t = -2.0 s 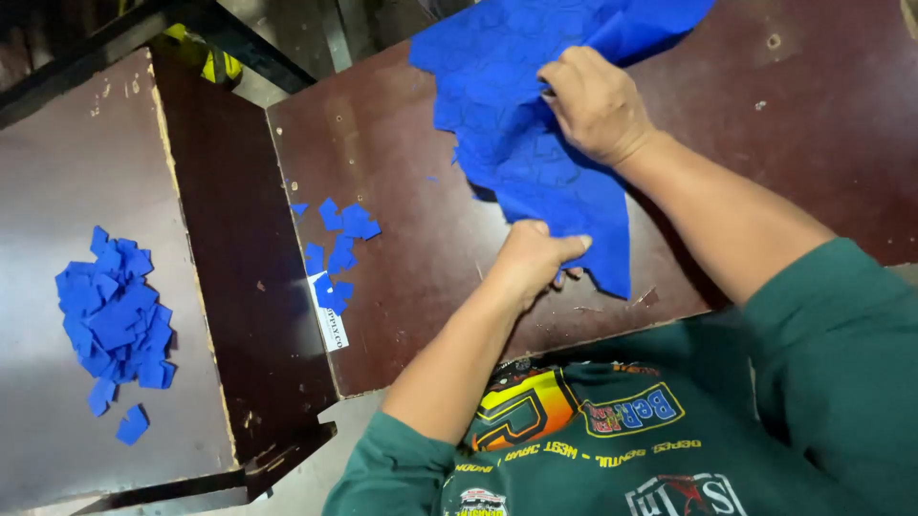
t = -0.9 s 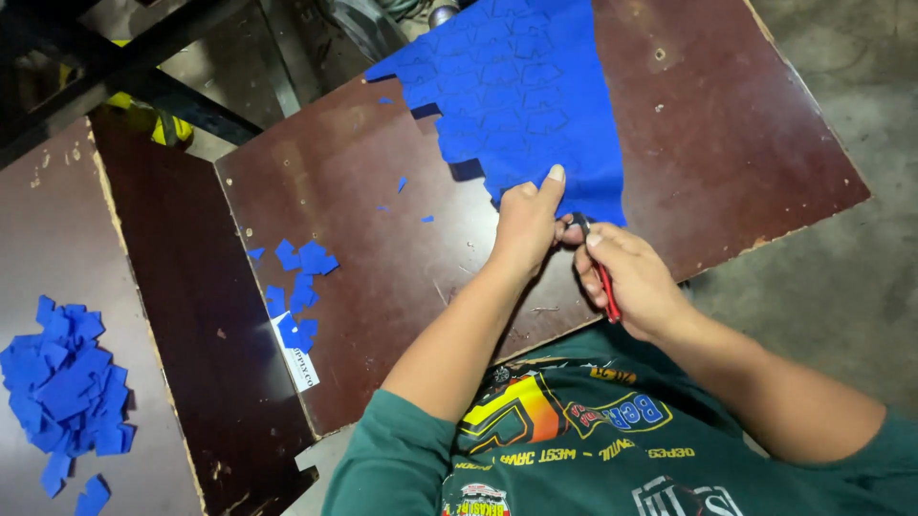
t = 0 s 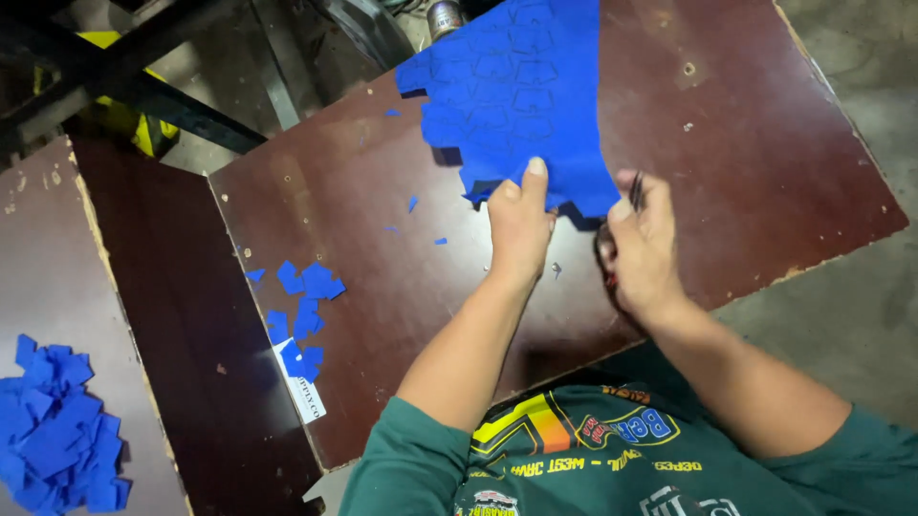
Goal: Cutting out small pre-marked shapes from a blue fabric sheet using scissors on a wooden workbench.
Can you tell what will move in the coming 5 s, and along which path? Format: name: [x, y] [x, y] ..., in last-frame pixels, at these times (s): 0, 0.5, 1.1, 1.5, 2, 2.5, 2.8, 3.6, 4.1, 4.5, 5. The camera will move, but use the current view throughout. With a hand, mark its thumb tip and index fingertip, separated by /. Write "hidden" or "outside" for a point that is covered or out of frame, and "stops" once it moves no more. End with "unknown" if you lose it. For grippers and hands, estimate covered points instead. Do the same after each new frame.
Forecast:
blue fabric sheet with marked shapes: [516, 97] [536, 109] [525, 93] stops
red-handled snip scissors: [625, 222] [645, 260] [598, 281] [589, 268] [588, 261] [588, 261] [591, 258] [592, 253] [596, 255] stops
left hand: [539, 163]/[545, 196] [604, 209]/[595, 206] [566, 194]/[557, 230] [568, 196]/[557, 235] [597, 191]/[587, 242] [589, 192]/[582, 236] [593, 191]/[589, 231] [575, 185]/[569, 178] [583, 174]/[577, 182] [581, 178]/[575, 178] [576, 180]/[571, 171]
right hand: [617, 197]/[619, 183] [604, 230]/[600, 219] [595, 251]/[568, 252] [592, 232]/[569, 233] [589, 218]/[574, 255] [587, 221]/[575, 254] [593, 217]/[576, 254] [589, 213]/[578, 250] [592, 214]/[580, 252] [592, 220]/[579, 262] [591, 216]/[584, 256]

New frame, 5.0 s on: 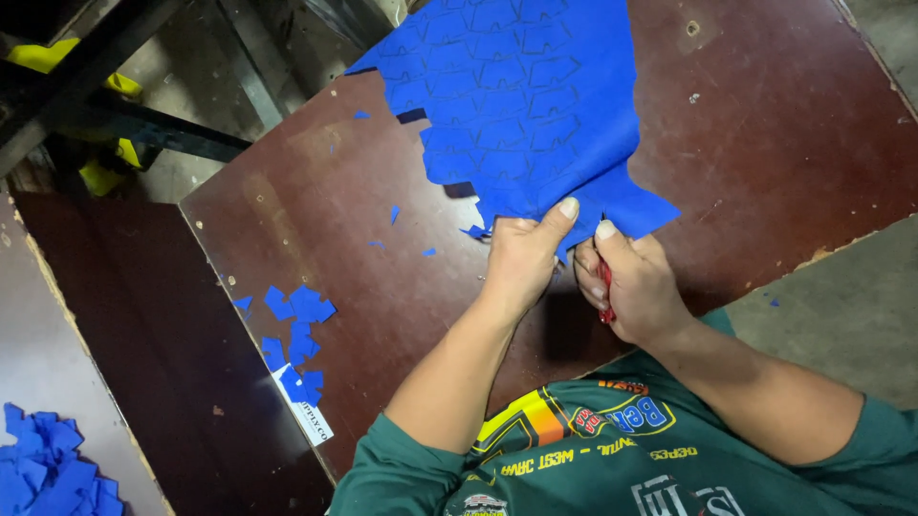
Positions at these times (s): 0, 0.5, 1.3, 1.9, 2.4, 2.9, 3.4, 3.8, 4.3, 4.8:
blue fabric sheet with marked shapes: [522, 92] [519, 89] [518, 92] [523, 95] [521, 96] [520, 98] [526, 98] [530, 100] [521, 114] [517, 170]
red-handled snip scissors: [605, 269] [602, 291] [611, 249] [610, 247] [610, 248] [609, 248] [609, 245] [607, 243] [668, 253] [523, 190]
left hand: [579, 184]/[572, 171] [579, 190]/[571, 217] [572, 210]/[560, 252] [580, 214]/[562, 252] [580, 215]/[560, 254] [580, 213]/[564, 249] [583, 219]/[564, 252] [585, 221]/[567, 252] [570, 225]/[540, 260] [488, 315]/[489, 321]
right hand: [597, 220]/[590, 266] [595, 255]/[569, 274] [607, 232]/[597, 267] [607, 233]/[593, 259] [607, 237]/[592, 255] [606, 238]/[590, 253] [603, 231]/[597, 264] [603, 230]/[600, 263] [658, 220]/[633, 219] [522, 182]/[507, 186]

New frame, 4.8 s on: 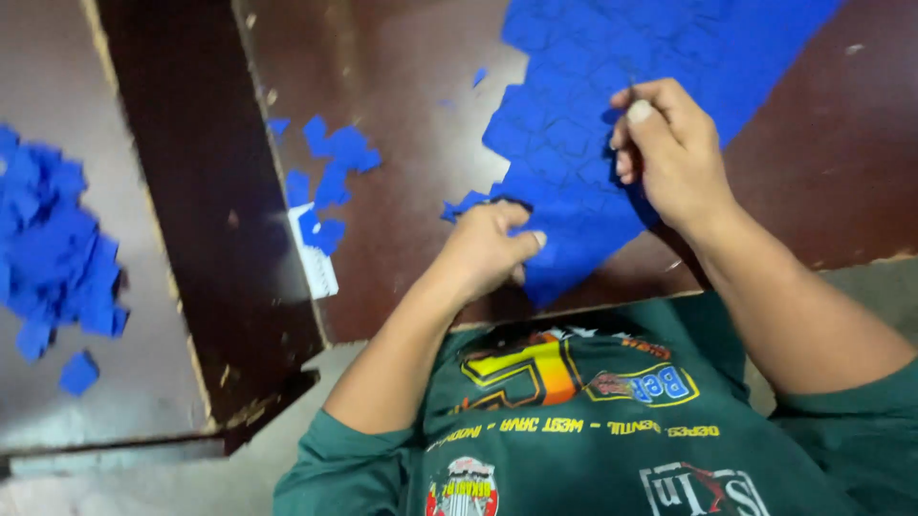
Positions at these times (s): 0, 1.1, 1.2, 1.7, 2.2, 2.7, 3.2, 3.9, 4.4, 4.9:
blue fabric sheet with marked shapes: [631, 93] [555, 113] [555, 108] [612, 159] [582, 158] [569, 160] [561, 159] [549, 160] [545, 154] [534, 147]
red-handled snip scissors: [633, 115] [627, 17] [640, 37] [708, 144] [492, 288] [486, 299] [481, 299] [472, 301] [473, 298] [468, 292]
left hand: [541, 238]/[538, 246] [463, 254]/[466, 254] [464, 255]/[465, 255] [447, 245]/[454, 241] [432, 259]/[440, 251] [432, 249]/[439, 246] [425, 259]/[428, 252] [428, 265]/[429, 259] stops
right hand: [637, 105]/[617, 106] [628, 28]/[613, 17] unknown

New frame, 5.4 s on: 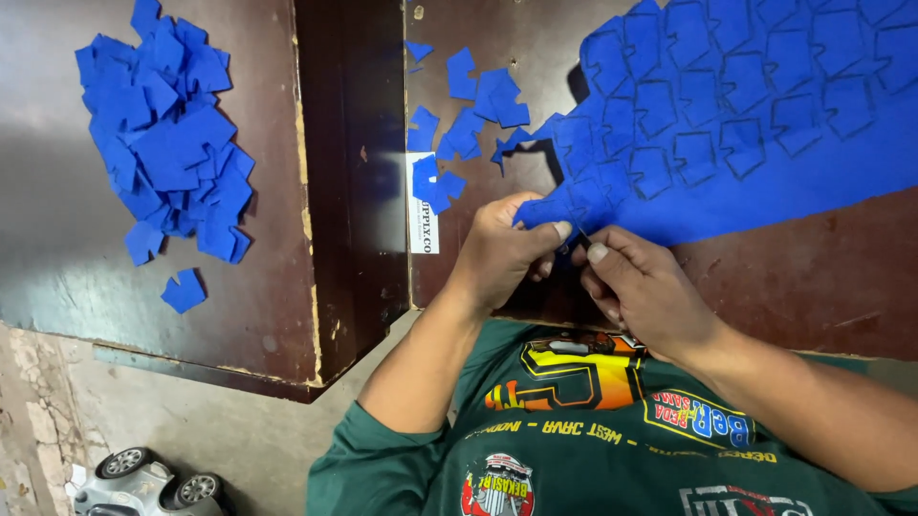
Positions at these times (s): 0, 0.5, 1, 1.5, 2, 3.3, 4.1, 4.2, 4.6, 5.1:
blue fabric sheet with marked shapes: [749, 106] [748, 105] [745, 107] [742, 104] [742, 106] [736, 106] [734, 107] [735, 105] [742, 103] [806, 164]
red-handled snip scissors: [600, 267] [600, 267] [598, 267] [595, 264] [593, 254] [583, 241] [582, 238] [583, 238] hidden hidden
left hand: [566, 232]/[563, 233] [563, 233]/[561, 231] [572, 241]/[566, 232] [563, 228]/[556, 237] [559, 232]/[554, 243] [564, 234]/[552, 243] [564, 239]/[550, 248] [561, 240]/[549, 248] [564, 234]/[539, 249] [570, 214]/[557, 223]
right hand: [593, 248]/[579, 269] [592, 249]/[579, 272] [589, 247]/[580, 272] [591, 249]/[579, 269] [585, 242]/[574, 272] [584, 234]/[575, 259] [581, 231]/[571, 254] [584, 234]/[571, 258] [843, 18]/[844, 39] unknown

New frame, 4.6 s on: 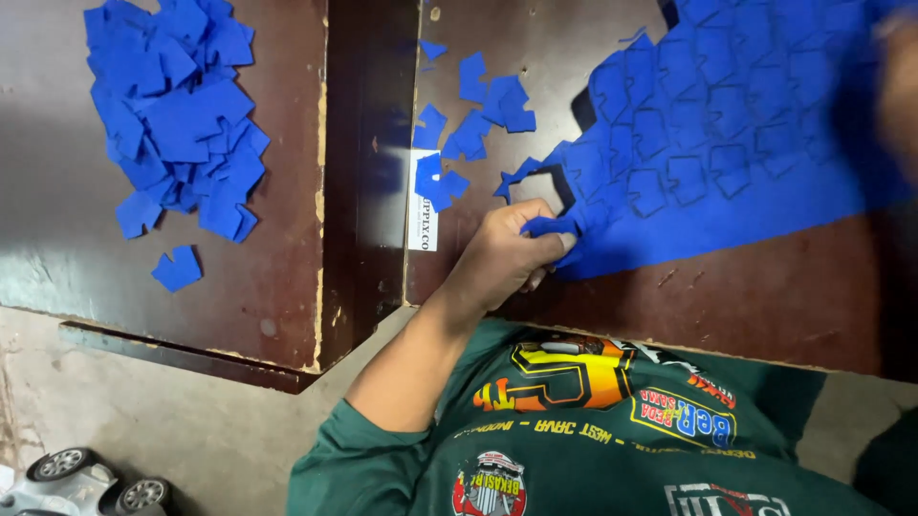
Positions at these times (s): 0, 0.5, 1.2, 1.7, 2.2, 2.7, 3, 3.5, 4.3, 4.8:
blue fabric sheet with marked shapes: [746, 122] [798, 183] outside outside [916, 89] [883, 82] [864, 103] [862, 94] [892, 104] [854, 89]
red-handled snip scissors: hidden hidden outside outside [710, 72] [673, 90] [696, 84] outside [707, 92] [680, 127]
left hand: [571, 236]/[546, 248] [576, 217]/[562, 226] [640, 122]/[634, 128] [664, 108]/[671, 102] [650, 67]/[655, 70] [628, 47]/[625, 50] [635, 51]/[632, 59] [631, 53]/[630, 52] [635, 54]/[621, 48] [620, 50]/[615, 41]

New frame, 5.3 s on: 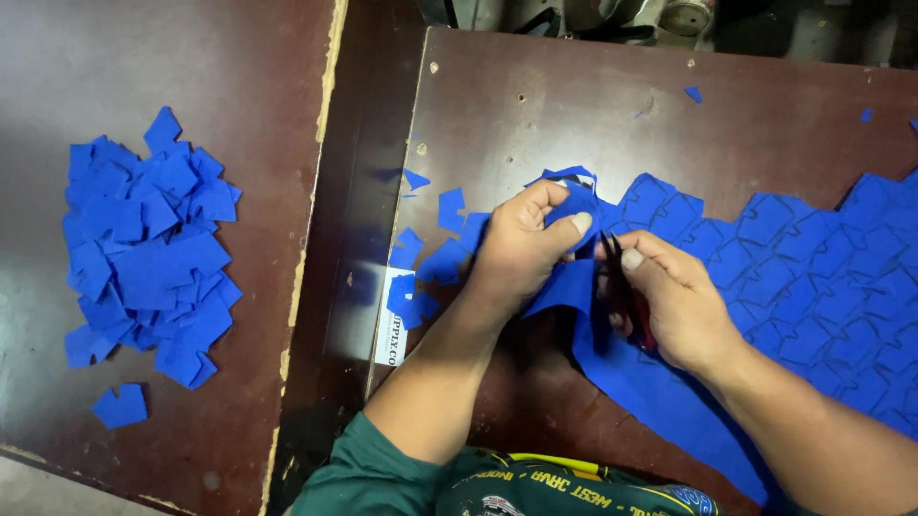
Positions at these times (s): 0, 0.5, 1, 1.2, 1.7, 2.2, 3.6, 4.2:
blue fabric sheet with marked shapes: [782, 301] [767, 306] stops
red-handled snip scissors: [628, 291] [589, 275] [606, 287] [610, 286] [604, 280] [611, 277] [604, 293] [606, 281]
left hand: [585, 218]/[581, 212] [557, 212]/[562, 215] [571, 213]/[574, 215] [571, 207]/[575, 215] [566, 218]/[572, 212] [562, 219]/[573, 210] [568, 214]/[571, 220] [575, 213]/[574, 222]
right hand: [618, 255]/[590, 261] [586, 257]/[567, 256] [597, 256]/[572, 273] [607, 252]/[580, 274] [602, 252]/[582, 282] [609, 248]/[589, 276] [594, 260]/[572, 288] [603, 249]/[582, 279]

